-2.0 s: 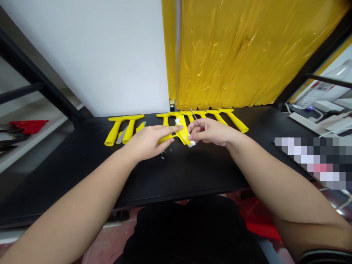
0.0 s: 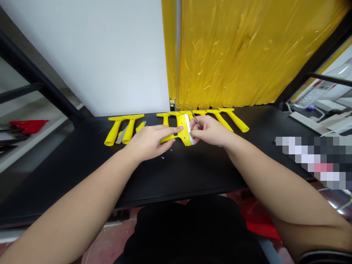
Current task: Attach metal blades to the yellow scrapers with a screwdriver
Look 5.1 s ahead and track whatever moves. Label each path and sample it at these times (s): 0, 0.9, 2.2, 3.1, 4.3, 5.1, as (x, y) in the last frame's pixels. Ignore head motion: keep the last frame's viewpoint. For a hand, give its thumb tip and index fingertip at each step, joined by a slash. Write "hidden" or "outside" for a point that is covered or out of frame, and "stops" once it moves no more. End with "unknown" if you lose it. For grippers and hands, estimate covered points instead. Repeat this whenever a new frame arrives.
yellow scraper: (173, 136) (172, 135) (179, 132) (149, 125) (152, 134) (183, 141)
small red-handled screwdriver: (196, 120) (195, 121) (195, 120) (190, 148) hidden (194, 152)
metal scraper blade: (189, 129) (189, 128) (191, 130) (161, 103) (171, 108) (193, 143)
left hand: (173, 141)/(181, 129) (172, 140)/(181, 127) (174, 141)/(184, 137) (159, 122)/(157, 110) (164, 124)/(160, 118) (172, 144)/(185, 143)
right hand: (192, 137)/(191, 132) (191, 136)/(190, 130) (185, 139)/(190, 136) (194, 148)/(196, 149) (174, 151)/(173, 154) (183, 132)/(188, 130)

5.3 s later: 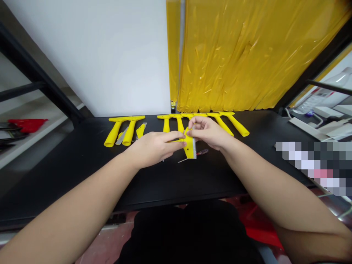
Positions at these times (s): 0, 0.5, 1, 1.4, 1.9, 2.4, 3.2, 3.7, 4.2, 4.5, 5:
yellow scraper: (184, 144) (183, 141) (152, 124) (158, 128) (168, 130) (177, 130) (148, 129) (153, 138) (160, 145) (161, 145) (155, 139)
metal scraper blade: (195, 146) (194, 142) (167, 104) (174, 114) (182, 127) (185, 124) (158, 97) (174, 114) (178, 114) (180, 117) (169, 113)
small silver screw: (162, 155) (162, 155) (162, 155) (162, 155) (162, 155) (162, 155) (175, 137) (186, 121) hidden hidden hidden
left hand: (173, 147)/(185, 147) (172, 146)/(184, 145) (160, 126)/(159, 115) (162, 131)/(166, 123) (167, 136)/(174, 134) (169, 138)/(179, 135) (159, 120)/(154, 106) (168, 127)/(164, 118) (175, 134)/(169, 122) (176, 133)/(170, 122) (168, 127)/(161, 118)
right hand: (185, 136)/(191, 129) (187, 124)/(192, 122) (172, 154)/(164, 153) (167, 155)/(167, 158) (188, 133)/(188, 133) (180, 138)/(187, 130) (179, 152)/(174, 154) (188, 127)/(187, 126) (184, 130)/(188, 126) (183, 129)/(191, 122) (203, 153)/(203, 152)

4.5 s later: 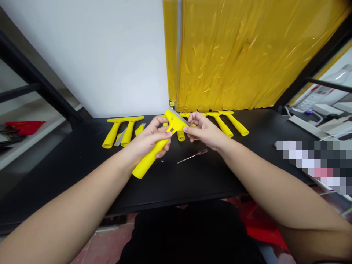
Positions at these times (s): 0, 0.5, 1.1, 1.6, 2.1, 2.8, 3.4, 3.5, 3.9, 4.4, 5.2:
yellow scraper: (160, 145) (154, 139) (155, 140) (155, 141) (156, 140) (155, 140) (155, 137) (155, 138) (155, 138) (153, 137) (138, 125)
small red-handled screwdriver: (194, 156) (192, 155) (193, 125) (194, 124) (190, 122) (191, 121) (189, 119) (189, 119) (190, 118) (188, 120) (160, 164)
metal scraper blade: (179, 117) (168, 113) (165, 110) (166, 111) (165, 108) (166, 106) (164, 104) (165, 104) (167, 105) (166, 103) (143, 95)
left hand: (175, 134)/(169, 122) (167, 128)/(160, 118) (166, 127)/(157, 117) (169, 129)/(158, 118) (169, 127)/(157, 118) (170, 128)/(157, 118) (168, 128)/(155, 117) (169, 129)/(155, 118) (170, 129)/(157, 119) (166, 131)/(154, 118) (145, 111)/(138, 102)
right hand: (182, 129)/(190, 122) (203, 153)/(202, 152) (198, 130)/(200, 130) (196, 129)/(200, 128) (192, 122)/(194, 124) (192, 118)/(195, 128) (189, 122)/(193, 123) (192, 118)/(195, 127) (192, 117)/(196, 124) (188, 120)/(197, 129) (162, 164)/(162, 161)

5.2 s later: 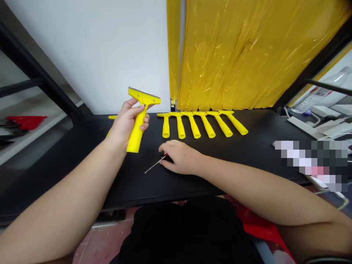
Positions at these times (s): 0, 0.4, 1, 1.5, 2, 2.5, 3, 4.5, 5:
yellow scraper: (139, 122) (145, 129) (163, 151) (164, 153) (158, 144) (158, 145) (157, 139) (155, 135) (162, 117)
small red-handled screwdriver: (161, 161) (166, 158) (193, 127) (190, 128) (193, 120) (192, 121) (188, 118) (187, 119) (187, 124)
metal scraper blade: (145, 92) (158, 104) (194, 142) (191, 139) (177, 121) (176, 120) (165, 105) (165, 107) (173, 105)
left hand: (147, 108)/(139, 99) (156, 118)/(152, 110) (180, 142)/(179, 138) (182, 145)/(178, 136) (174, 132)/(167, 125) (173, 132)/(166, 124) (168, 128)/(161, 118) (166, 126)/(163, 114) (163, 129)/(167, 122)
right hand: (162, 161)/(162, 158) (170, 155)/(170, 158) (183, 134)/(183, 133) (180, 136)/(189, 130) (193, 124)/(196, 122) (193, 124)/(195, 123) (189, 122)/(191, 121) (186, 122)/(193, 122) (187, 123)/(194, 127)

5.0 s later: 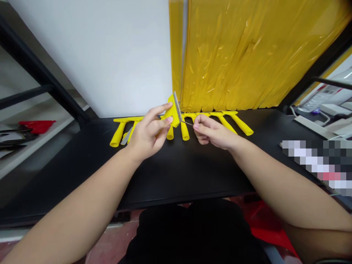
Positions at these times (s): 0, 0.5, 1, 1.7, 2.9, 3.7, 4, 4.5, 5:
yellow scraper: hidden hidden hidden hidden (140, 129) (155, 132) (158, 131) (159, 127) (159, 128)
small red-handled screwdriver: (192, 125) (192, 127) (190, 126) (190, 126) (192, 128) (170, 143) stops
right hand: (192, 124)/(199, 128) (191, 122)/(195, 134) (189, 128)/(192, 129) (188, 129)/(191, 132) (189, 132)/(188, 130) (174, 141)/(168, 138) stops

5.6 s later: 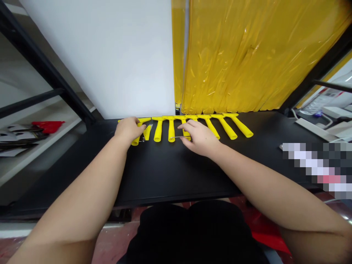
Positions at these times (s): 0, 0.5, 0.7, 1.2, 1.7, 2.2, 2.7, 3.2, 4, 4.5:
yellow scraper: (136, 134) (132, 127) (137, 117) (187, 134) (194, 152) (195, 146) (205, 145) (215, 142) (218, 127) (217, 130)
small red-handled screwdriver: (182, 137) (216, 109) (221, 105) (213, 108) (200, 140) (206, 124) (213, 120) (220, 120) (231, 111) (225, 112)
yellow plastic clamp plate: (147, 132) (147, 132) (147, 132) (147, 132) (147, 132) (147, 132) hidden hidden hidden (204, 149)
left hand: (145, 127)/(139, 124) (136, 125)/(132, 121) (136, 115)/(135, 111) (180, 137)/(182, 132) (188, 159)/(191, 155) (177, 134)/(177, 134) (152, 131)/(155, 125) (149, 141)/(153, 134) (178, 168)/(192, 162) (192, 154)/(206, 154)
right hand: (182, 137)/(178, 130) (211, 113)/(211, 110) (216, 110)/(217, 108) (205, 110)/(202, 117) (200, 152)/(198, 142) (203, 138)/(201, 130) (209, 134)/(207, 127) (214, 130)/(212, 123) (221, 119)/(222, 114) (216, 122)/(216, 115)

